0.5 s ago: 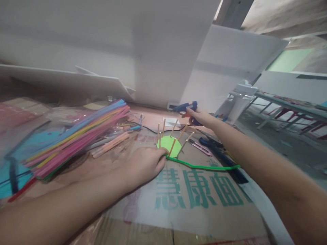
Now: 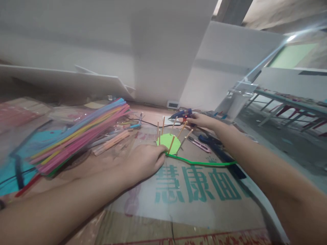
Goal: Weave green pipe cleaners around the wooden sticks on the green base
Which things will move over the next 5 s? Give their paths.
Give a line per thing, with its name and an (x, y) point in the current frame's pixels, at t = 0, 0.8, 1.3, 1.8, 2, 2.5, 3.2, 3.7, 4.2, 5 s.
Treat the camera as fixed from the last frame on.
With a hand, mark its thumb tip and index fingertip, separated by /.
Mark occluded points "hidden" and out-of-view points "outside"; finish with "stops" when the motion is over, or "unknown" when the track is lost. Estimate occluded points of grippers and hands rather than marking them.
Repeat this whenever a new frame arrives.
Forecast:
green pipe cleaner: (199, 163) (185, 156) (182, 153) (187, 147) (188, 147) (181, 149) stops
right hand: (186, 119)/(188, 121) (186, 157)/(186, 157) (184, 153)/(185, 153) (182, 149)/(183, 142) (182, 149)/(183, 144) (184, 149)/(185, 150) (183, 156)/(180, 156) (184, 149)/(183, 152) (181, 147)/(182, 148) (180, 150)/(180, 150)

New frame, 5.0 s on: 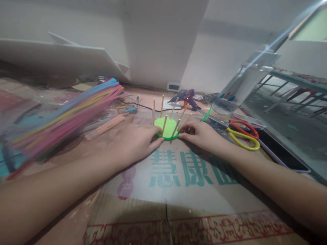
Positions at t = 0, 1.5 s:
left hand: (162, 140)/(160, 134) (152, 138)/(152, 132)

